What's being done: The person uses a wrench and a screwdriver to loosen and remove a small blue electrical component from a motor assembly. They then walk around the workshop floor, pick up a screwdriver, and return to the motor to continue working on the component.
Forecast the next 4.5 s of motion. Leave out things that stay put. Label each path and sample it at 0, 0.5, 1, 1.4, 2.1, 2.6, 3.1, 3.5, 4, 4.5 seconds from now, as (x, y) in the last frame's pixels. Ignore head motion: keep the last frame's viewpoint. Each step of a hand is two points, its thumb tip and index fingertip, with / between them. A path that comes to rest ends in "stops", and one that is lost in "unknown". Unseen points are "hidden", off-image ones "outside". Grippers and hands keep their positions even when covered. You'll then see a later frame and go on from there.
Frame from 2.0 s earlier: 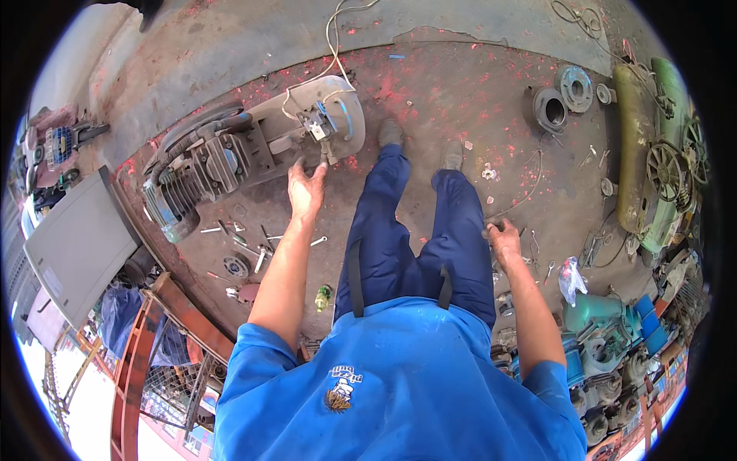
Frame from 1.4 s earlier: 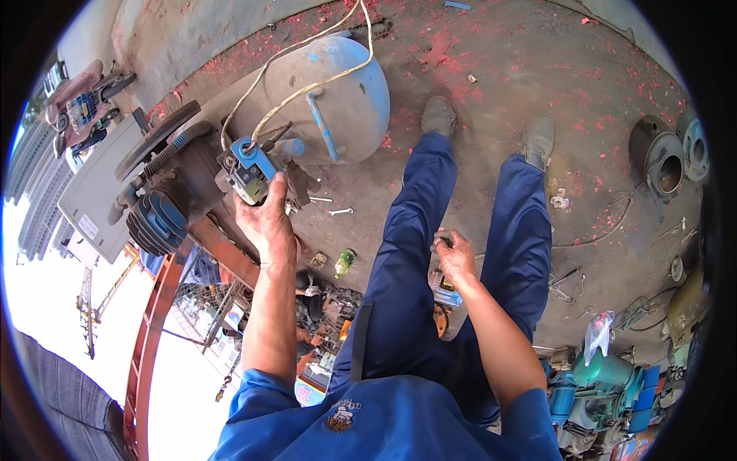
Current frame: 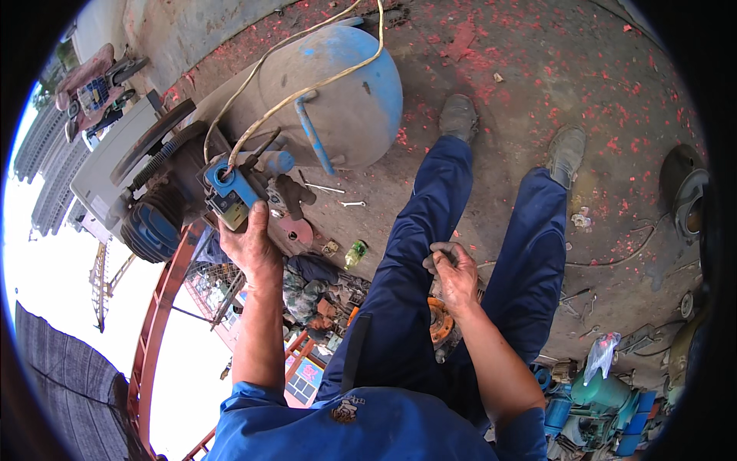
left hand: (258, 203)/(242, 189) (253, 197)/(240, 189) (257, 198)/(243, 187) (267, 203)/(247, 187) (331, 243)/(338, 231) (352, 259)/(355, 252) (428, 284)/(431, 277) (451, 310)/(455, 304) (403, 278)/(406, 274) (357, 280)/(363, 278)
right hand: (434, 254)/(431, 249) (432, 253)/(428, 250) (431, 253)/(428, 249) (438, 252)/(434, 249) (508, 247)/(511, 238) (300, 146)/(288, 121) (318, 113)/(302, 99) (317, 89)/(306, 84) (426, 202)/(428, 187) (329, 272)/(336, 263)

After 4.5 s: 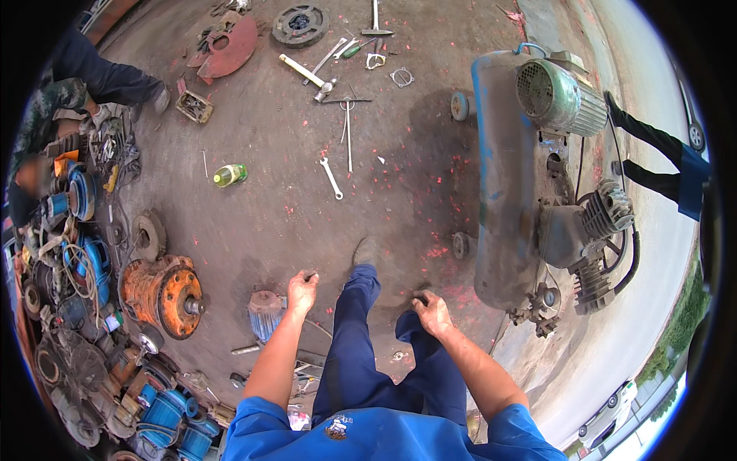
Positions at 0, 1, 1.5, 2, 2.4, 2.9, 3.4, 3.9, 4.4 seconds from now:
silver double open-ended wrench: (344, 50) (344, 43) (343, 65) (403, 198) (440, 312) (468, 369) (506, 375) (547, 342) (550, 317)
left hand: (316, 276)/(314, 276) (335, 67)/(330, 59) (343, 77)/(340, 82) (367, 205)/(363, 209) (385, 279)/(376, 274) (522, 322)/(526, 306) (537, 325)/(538, 307) (562, 302)/(563, 286) (555, 333)/(557, 309)
right hand: (416, 301)/(416, 295) (410, 108)/(407, 105) (394, 115)/(393, 112) (383, 195)/(373, 203) (428, 302)/(420, 303) (449, 361)/(443, 366) (490, 369)/(486, 367) (542, 335)/(535, 330) (551, 315)/(546, 311)

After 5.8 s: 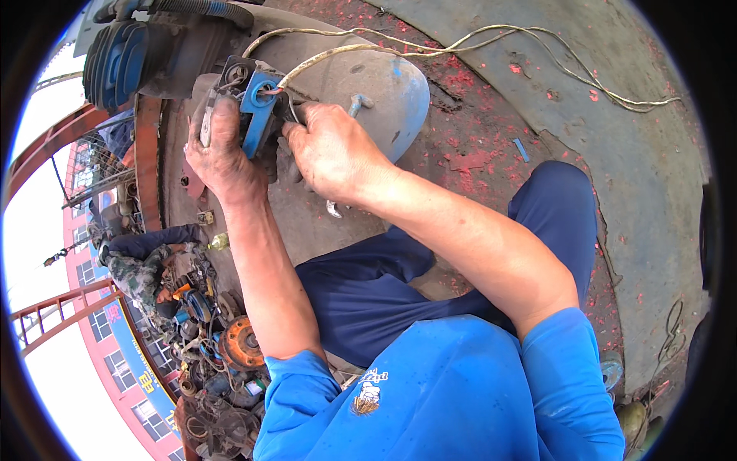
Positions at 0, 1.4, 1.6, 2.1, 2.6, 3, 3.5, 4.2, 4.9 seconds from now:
silver double open-ended wrench: (311, 156) (336, 113) (296, 172) (335, 116) (351, 86) (299, 181) (297, 164) (317, 183) (322, 100)
left hand: (229, 105)/(228, 84) (221, 100)/(233, 81) (224, 101)/(233, 84) (229, 100)/(235, 83) (225, 98)/(234, 80) (223, 98)/(239, 81) (221, 101)/(235, 85) (234, 104)/(238, 88) (253, 102)/(238, 86)
right hand: (291, 128)/(298, 133) (306, 114)/(308, 107) (286, 188)/(286, 157) (304, 129)/(297, 113) (346, 82)/(322, 88) (287, 204)/(287, 176) (276, 175)/(275, 140) (329, 190)/(319, 169) (304, 111)/(298, 105)

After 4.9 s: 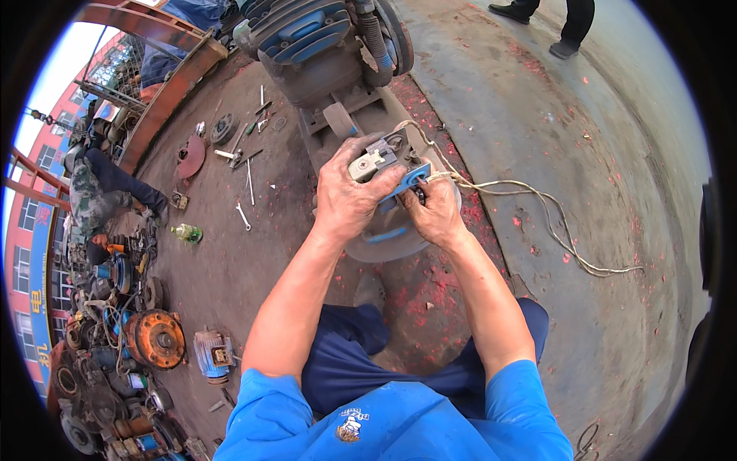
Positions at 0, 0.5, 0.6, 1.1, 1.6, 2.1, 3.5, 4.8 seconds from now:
silver double open-ended wrench: (419, 194) (413, 183) (410, 182) (404, 179) (401, 176) (448, 230) (428, 219) (400, 232)
left hand: (403, 171)/(383, 144) (394, 161)/(379, 138) (395, 159)/(381, 136) (382, 152)/(383, 139) (387, 152)/(384, 140) (391, 150)/(391, 140) (384, 152)/(385, 139) (385, 150)/(387, 139)
right hand: (402, 192)/(401, 185) (394, 187)/(395, 176) (393, 182)/(396, 170) (395, 180)/(398, 167) (391, 182)/(398, 167) (470, 216)/(443, 238) (416, 211)/(418, 200) (392, 222)/(403, 210)

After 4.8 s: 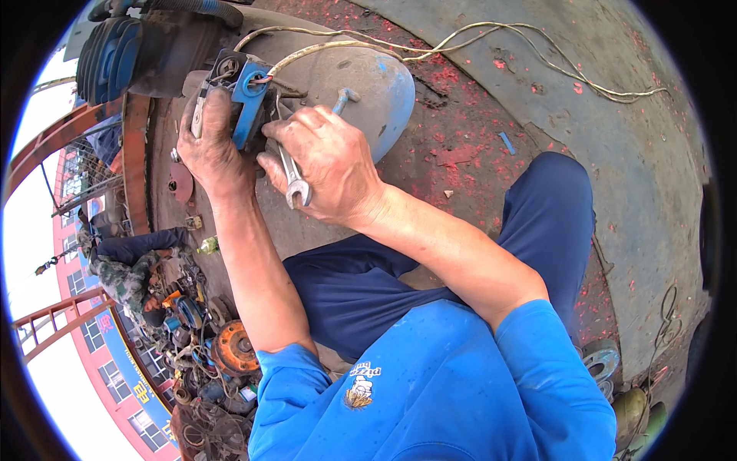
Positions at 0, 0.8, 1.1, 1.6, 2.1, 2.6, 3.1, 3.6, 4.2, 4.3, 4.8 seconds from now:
silver double open-ended wrench: (288, 156) (316, 84) (316, 86) (281, 99) (271, 100) (280, 101) (290, 93) stops
left hand: (212, 93)/(226, 75) (239, 92)/(229, 78) (239, 97)/(222, 81) (221, 100)/(220, 86) (216, 104)/(214, 88) (212, 102)/(221, 84) (225, 97)/(223, 81) (222, 97)/(222, 81) (209, 99)/(230, 81) (211, 96)/(232, 79) (208, 101)/(226, 80)
right hand: (270, 151)/(274, 131) (300, 102)/(290, 83) (296, 103)/(290, 91) (274, 112)/(280, 90) (271, 116)/(273, 93) (281, 118)/(283, 98) (275, 110)/(271, 97) (272, 105)/(265, 87) (275, 114)/(269, 91) (280, 108)/(272, 85) (274, 109)/(266, 86)

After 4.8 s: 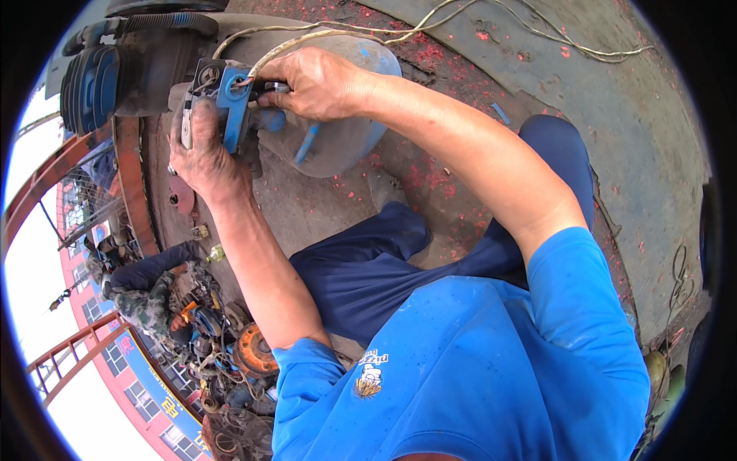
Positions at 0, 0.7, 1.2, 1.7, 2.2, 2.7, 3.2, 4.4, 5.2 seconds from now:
silver double open-ended wrench: (275, 86) (274, 87) (274, 90) (289, 84) hidden hidden hidden (372, 138) (344, 217)
left hand: (196, 106)/(211, 84) (200, 103)/(214, 85) (200, 108)/(217, 89) (175, 155)/(204, 118) (214, 144)/(219, 122) (238, 106)/(230, 95) (189, 109)/(190, 91) (192, 39)/(195, 4) (270, 175)/(270, 171)
right hand: (264, 105)/(252, 84) (269, 102)/(262, 84) (272, 105)/(267, 83) (275, 100)/(273, 86) (301, 68)/(310, 57) (322, 67)/(332, 33) (295, 62)/(289, 23) (342, 95)/(349, 77) (341, 219)/(341, 217)

